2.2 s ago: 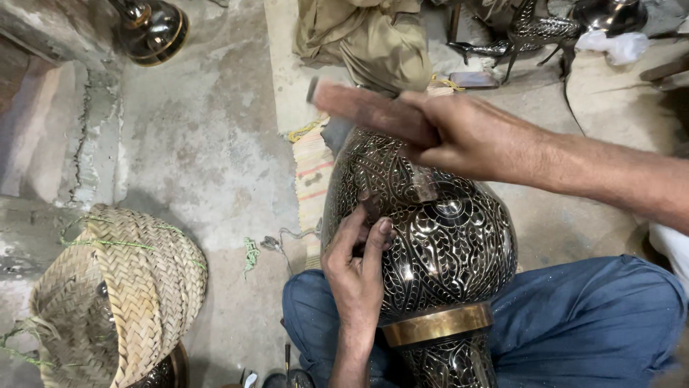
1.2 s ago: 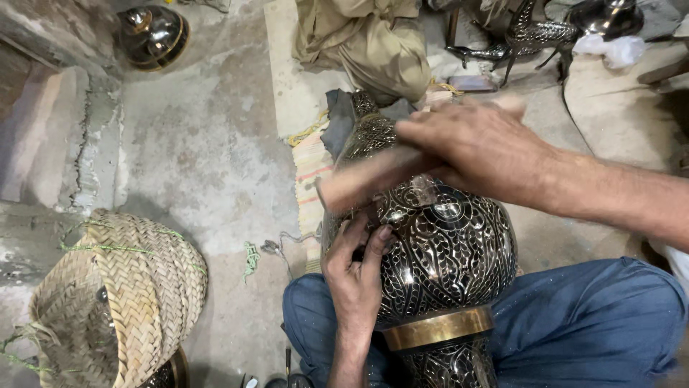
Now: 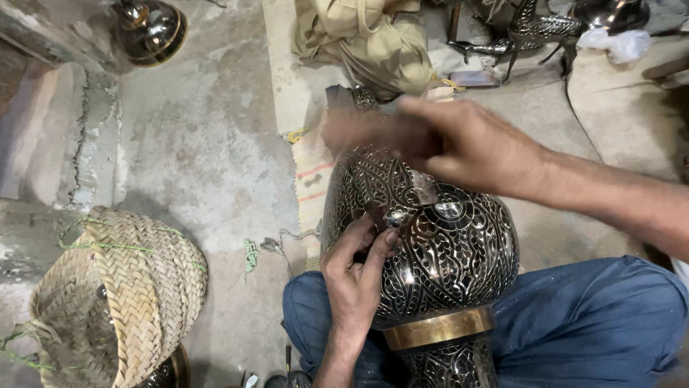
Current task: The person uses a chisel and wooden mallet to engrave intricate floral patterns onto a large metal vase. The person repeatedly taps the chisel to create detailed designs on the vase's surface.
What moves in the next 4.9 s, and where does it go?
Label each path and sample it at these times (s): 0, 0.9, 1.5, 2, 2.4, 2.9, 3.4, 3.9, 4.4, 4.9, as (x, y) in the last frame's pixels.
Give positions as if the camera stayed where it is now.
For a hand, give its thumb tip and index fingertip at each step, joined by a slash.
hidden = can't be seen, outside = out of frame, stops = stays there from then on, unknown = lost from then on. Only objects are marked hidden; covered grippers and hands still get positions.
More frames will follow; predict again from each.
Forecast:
wooden mallet stick: (407, 135) (421, 168) (418, 144) (421, 129) (448, 151) (485, 95) (452, 163) (454, 174) (444, 168) (395, 166)
small metal chisel: (377, 217) (381, 224) (382, 219) (381, 219) (384, 225) (385, 218) (386, 225) (383, 229) (363, 243) (355, 258)
left hand: (389, 237)/(381, 216) (394, 236)/(386, 216) (389, 239)/(385, 217) (388, 240)/(386, 222) (390, 239)/(387, 218) (393, 241)/(391, 217) (393, 239)/(392, 227) (388, 240)/(392, 232) (386, 257)/(367, 237) (377, 261)/(367, 255)
right hand: (416, 162)/(402, 128) (432, 170)/(407, 139) (434, 167)/(431, 140) (443, 179)/(418, 138) (457, 162)/(441, 126) (449, 144)/(449, 136) (459, 172)/(452, 149) (460, 179)/(449, 147) (450, 180)/(420, 156) (395, 173)/(350, 158)

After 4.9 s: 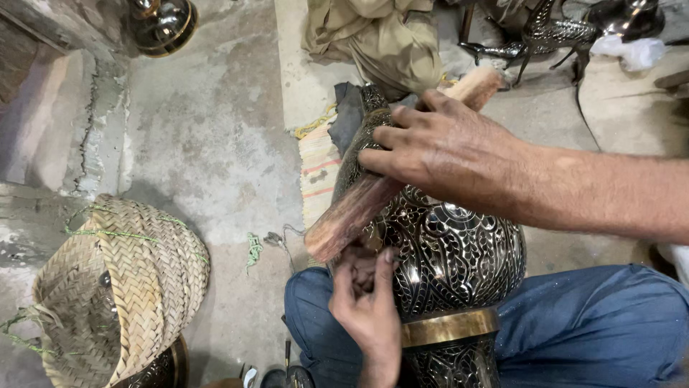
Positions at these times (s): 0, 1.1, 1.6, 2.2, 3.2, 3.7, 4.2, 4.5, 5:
wooden mallet stick: (407, 162) (368, 145) (396, 167) (378, 169) (410, 165) (420, 169) (382, 187) (380, 184) (445, 164)
left hand: (383, 257)/(373, 251) (381, 257)/(366, 241) (381, 255)/(364, 239) (382, 257)/(366, 238) (385, 255)/(367, 239) (385, 259)/(375, 254) (384, 264)/(355, 256) (386, 262)/(375, 255) (388, 263)/(376, 253)
right hand: (407, 169)/(363, 151) (390, 156)/(372, 137) (416, 169)/(390, 153) (416, 170)/(391, 152) (418, 175)/(399, 149) (419, 179)/(392, 157) (401, 193)/(379, 170) (428, 176)/(392, 158) (446, 182)/(399, 159)

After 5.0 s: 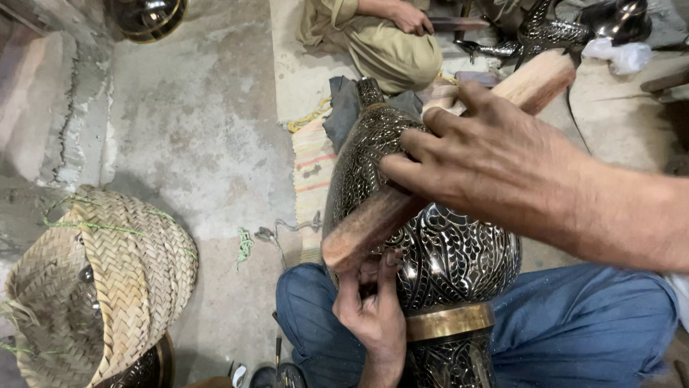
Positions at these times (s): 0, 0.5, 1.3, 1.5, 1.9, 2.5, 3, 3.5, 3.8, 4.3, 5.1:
wooden mallet stick: (447, 162) (452, 167) (448, 176) (448, 178) (442, 189) (460, 186) (419, 205) (441, 207) (496, 188) (479, 200) (496, 202)
left hand: (385, 261)/(374, 251) (386, 262)/(375, 254) (391, 261)/(385, 267) (390, 262)/(380, 260) (390, 263)/(383, 265) (400, 262)/(382, 245) (401, 270)/(392, 259) (401, 269)/(391, 262) (401, 268)/(387, 256) (403, 267)/(390, 255) (406, 269)/(395, 260)
right hand: (447, 180)/(401, 157) (450, 186)/(410, 167) (444, 196)/(402, 168) (443, 199)/(403, 168) (447, 197)/(402, 173) (467, 193)/(437, 168) (442, 224)/(426, 184) (483, 216)/(441, 176) (479, 210)/(445, 174) (480, 223)/(450, 176) (492, 211)/(462, 180)

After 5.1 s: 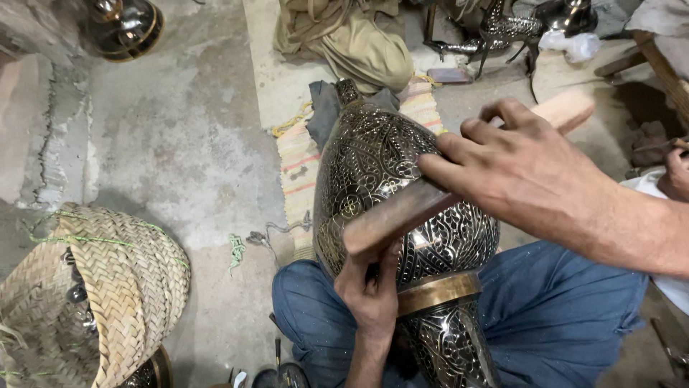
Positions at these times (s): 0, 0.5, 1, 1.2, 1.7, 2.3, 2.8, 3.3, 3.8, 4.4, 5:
wooden mallet stick: (467, 172) (464, 175) (441, 186) (448, 198) (459, 178) (438, 198) (474, 186) (465, 191) (426, 223) (494, 212) (514, 202)
left hand: (394, 244)/(383, 237) (396, 247)/(386, 239) (395, 252)/(389, 249) (392, 263)/(378, 256) (391, 255)/(376, 248) (389, 256)/(376, 250) (393, 262)/(381, 250) (390, 261)/(382, 252) (392, 266)/(378, 254) (381, 243)/(375, 240) (412, 237)/(422, 212)
right hand: (465, 182)/(437, 156) (461, 188)/(433, 154) (463, 201)/(446, 163) (460, 206)/(424, 169) (457, 196)/(422, 172) (458, 203)/(429, 175) (456, 205)/(430, 171) (456, 201)/(438, 174) (453, 207)/(436, 181) (494, 220)/(492, 187) (518, 210)/(520, 184)

